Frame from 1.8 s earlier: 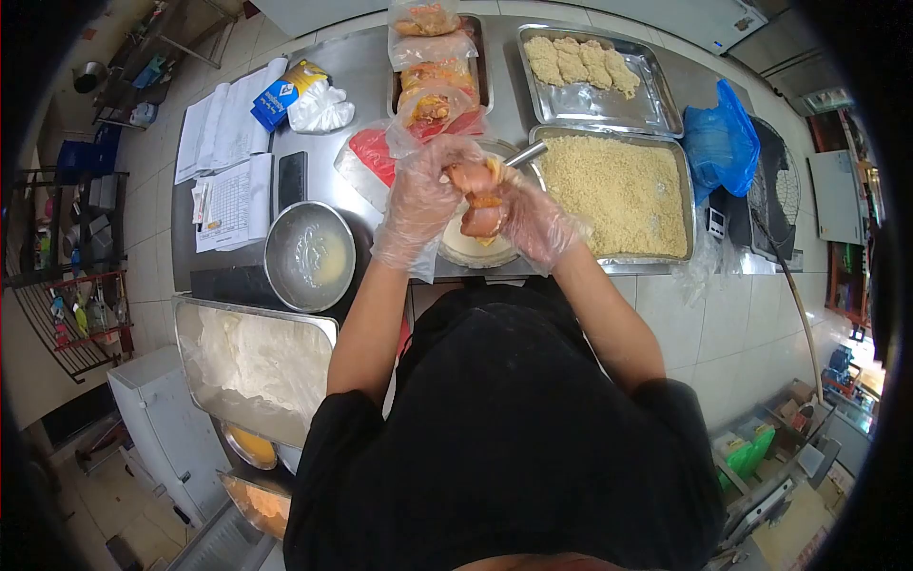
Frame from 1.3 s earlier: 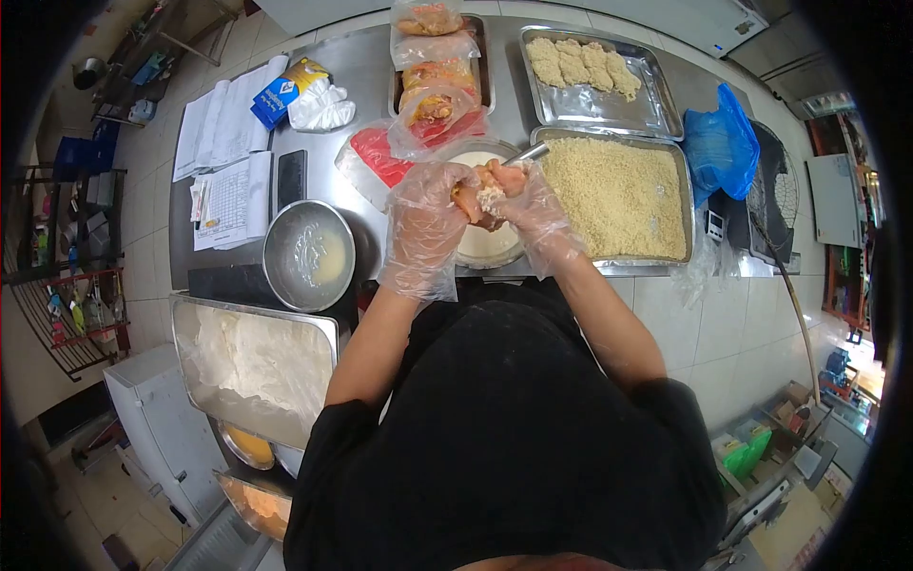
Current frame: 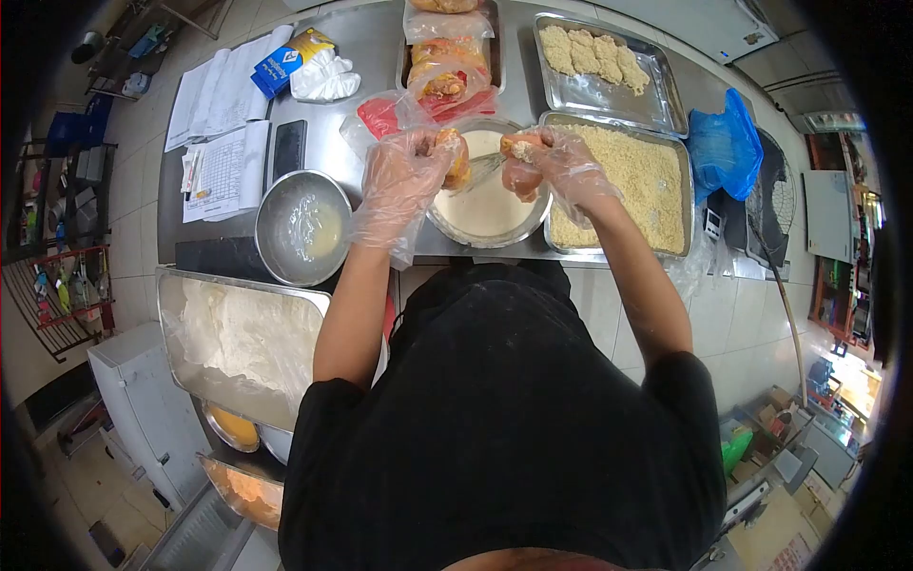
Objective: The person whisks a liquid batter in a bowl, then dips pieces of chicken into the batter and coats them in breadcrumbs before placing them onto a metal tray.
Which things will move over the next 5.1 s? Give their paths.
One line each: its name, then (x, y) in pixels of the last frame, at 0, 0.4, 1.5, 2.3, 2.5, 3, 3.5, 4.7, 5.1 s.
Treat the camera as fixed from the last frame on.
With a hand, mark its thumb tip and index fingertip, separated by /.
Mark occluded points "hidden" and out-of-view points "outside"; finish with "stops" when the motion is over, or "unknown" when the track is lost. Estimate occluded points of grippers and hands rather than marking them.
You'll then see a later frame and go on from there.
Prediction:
marinated chicken piece: (452, 157) (454, 161) (442, 175) (450, 179) (444, 181) (499, 195) (528, 196) (502, 217) (496, 211)
marinated chicken piece: (521, 163) (522, 167) (472, 220) (504, 192) (508, 186) (534, 160) (566, 149) (541, 173) (546, 172)
left hand: (452, 146)/(441, 147) (437, 141)/(442, 136) (427, 161)/(426, 157) (440, 176)/(432, 172) (447, 189)/(437, 184) (508, 208)/(498, 206) (535, 193)/(527, 197) (508, 217)/(495, 213) (501, 207)/(488, 208)
right hand: (517, 143)/(516, 149) (524, 151)/(527, 158) (477, 219)/(485, 218) (506, 186)/(511, 183) (511, 183)/(514, 177) (551, 155)/(548, 148) (579, 144)/(574, 137) (554, 170)/(545, 162) (559, 171)/(552, 162)

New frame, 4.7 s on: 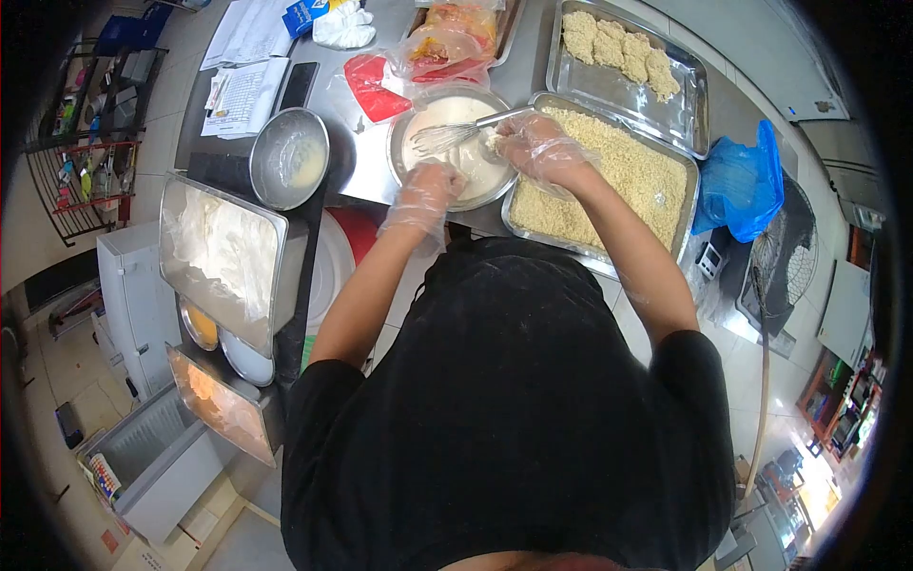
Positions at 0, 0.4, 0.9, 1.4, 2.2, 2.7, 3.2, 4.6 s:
marinated chicken piece: (456, 183) (458, 176) (449, 150) (439, 146) (429, 141) (420, 146) (422, 153) (426, 141)
marinated chicken piece: (492, 144) (499, 145) (483, 139) (471, 134) (469, 130) (465, 127) (506, 136) hidden
left hand: (461, 184)/(452, 178) (462, 173)/(452, 172) (437, 142)/(445, 150) (420, 141)/(431, 145) (404, 137)/(418, 136) (392, 145)/(402, 143) (382, 155)/(397, 147) (386, 144)/(400, 138)
right hand: (503, 144)/(503, 135) (511, 146)/(512, 137) (497, 138)/(496, 122) (481, 132)/(483, 125) (484, 134)/(484, 124) (480, 133)/(478, 122) (527, 144)/(524, 126) (604, 213)/(603, 174)

